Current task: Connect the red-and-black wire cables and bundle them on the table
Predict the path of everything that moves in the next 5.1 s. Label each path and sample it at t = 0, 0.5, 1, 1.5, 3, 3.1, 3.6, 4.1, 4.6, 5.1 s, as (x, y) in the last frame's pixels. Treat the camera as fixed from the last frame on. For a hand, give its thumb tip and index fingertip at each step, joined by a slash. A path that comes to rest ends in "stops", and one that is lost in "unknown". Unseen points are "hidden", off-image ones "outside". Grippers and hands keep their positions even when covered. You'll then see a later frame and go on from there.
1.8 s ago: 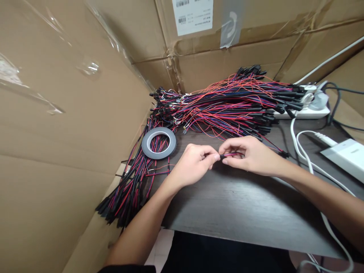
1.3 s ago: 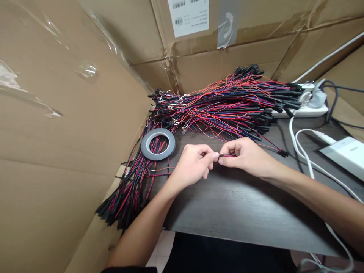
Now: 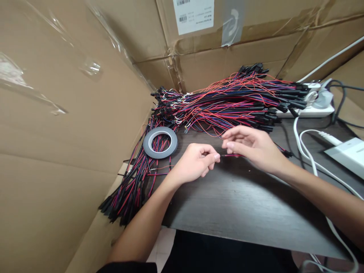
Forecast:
red, blue and black wire cable: (224, 155) (221, 155) (220, 156) (220, 159) (225, 159) (225, 158) (225, 157) (227, 160) stops
left hand: (220, 156)/(218, 164) (218, 159)/(219, 161) (215, 161)/(218, 163) (212, 160)/(214, 166) (214, 160)/(212, 164) (212, 160)/(210, 163) (210, 161)/(209, 162) (220, 159)/(217, 165) (222, 163)/(221, 166) (220, 160)/(220, 167)
right hand: (224, 146)/(224, 143) (225, 155)/(220, 157) (223, 157)/(224, 158) (225, 159)/(229, 164) (236, 166)/(240, 164) (237, 166)/(242, 165) (240, 160)/(245, 164) (232, 168)/(239, 168) (234, 167)/(243, 168) (233, 169)/(240, 169)

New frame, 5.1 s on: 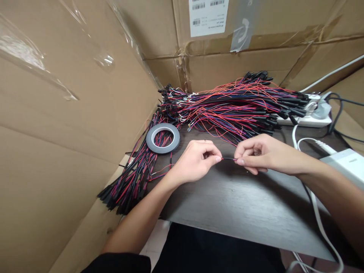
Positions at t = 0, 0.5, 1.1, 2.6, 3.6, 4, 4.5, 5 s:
red, blue and black wire cable: (228, 159) (226, 151) (225, 155) (228, 142) (218, 147) (218, 147) (229, 156) (233, 147)
left hand: (221, 158)/(220, 164) (218, 154)/(218, 160) (216, 157)/(217, 162) (189, 151)/(193, 150) (172, 141)/(175, 150) (180, 144)/(178, 150) (219, 154)/(222, 149) (217, 147)/(217, 155)
right hand: (233, 167)/(240, 168) (240, 151)/(233, 156) (238, 157)/(229, 159) (265, 143)/(268, 145) (250, 153)/(258, 157) (250, 152)/(256, 155) (240, 158)/(233, 158) (247, 144)/(243, 149)

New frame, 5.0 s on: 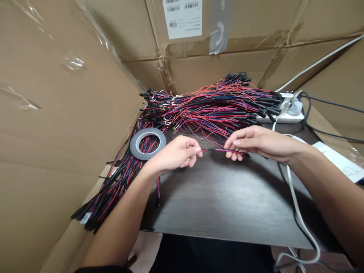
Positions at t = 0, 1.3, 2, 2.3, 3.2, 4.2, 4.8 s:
red, blue and black wire cable: (216, 149) (220, 159) (222, 158) (221, 157) (219, 159) (216, 158) (216, 162)
left hand: (202, 150)/(202, 158) (217, 161)/(215, 164) (214, 161)/(214, 163) (211, 159)/(213, 161) (212, 159)/(214, 163) (205, 159)/(205, 163) (209, 162)/(209, 167)
right hand: (229, 146)/(226, 151) (223, 162)/(226, 163) (230, 164)/(229, 163) (232, 162)/(237, 161) (223, 161)/(226, 164) (226, 161)/(232, 165) (218, 166)/(227, 171)

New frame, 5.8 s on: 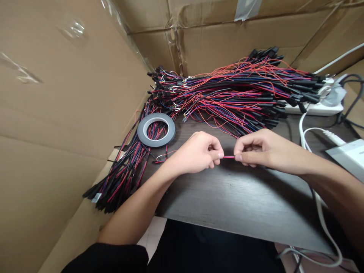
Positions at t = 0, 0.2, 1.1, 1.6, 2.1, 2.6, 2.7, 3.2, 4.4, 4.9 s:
left hand: (221, 155)/(222, 161) (226, 157)/(228, 163) (222, 157)/(225, 162) (224, 157)/(224, 163) (229, 157)/(230, 162) (230, 155)/(230, 161) (228, 158)/(230, 161) (221, 157)/(223, 160) (224, 156)/(226, 160) (228, 159)/(229, 159)

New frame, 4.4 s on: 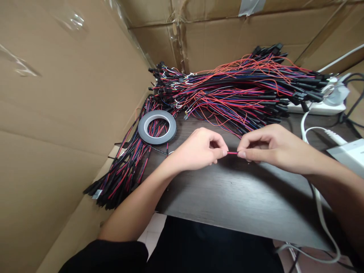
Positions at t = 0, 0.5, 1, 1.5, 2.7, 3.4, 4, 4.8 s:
red, blue and black wire cable: (232, 153) (234, 155) (233, 155) (230, 158) (229, 154) (224, 161) (224, 156) (220, 156)
left hand: (226, 154)/(227, 158) (230, 156)/(231, 157) (227, 154)/(230, 157) (227, 160)/(229, 162) (227, 153)/(229, 159) (216, 160)/(221, 163) (218, 154)/(220, 159) (211, 156)/(211, 160)
right hand: (235, 156)/(242, 162) (237, 159)/(243, 165) (234, 159)/(240, 164) (232, 162)/(236, 166) (230, 157)/(235, 164) (231, 163)/(235, 169) (224, 158)/(226, 166) (227, 158)/(230, 167)

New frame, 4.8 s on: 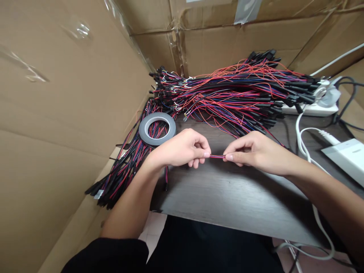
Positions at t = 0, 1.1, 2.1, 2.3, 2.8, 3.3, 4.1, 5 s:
red, blue and black wire cable: (218, 156) (220, 157) (214, 155) (214, 154) (215, 154) (219, 155) (219, 153) (220, 147)
left hand: (210, 156)/(209, 160) (218, 155)/(213, 161) (206, 149)/(213, 153) (205, 150)/(208, 152) (207, 150)/(210, 154) (213, 153)/(215, 157) (212, 151)/(211, 156) (214, 147)/(210, 152)
right hand: (224, 158)/(227, 167) (217, 161)/(224, 167) (220, 158)/(220, 161) (221, 157)/(222, 161) (222, 157)/(223, 161) (220, 157)/(222, 162) (221, 155)/(226, 159) (227, 148)/(233, 154)

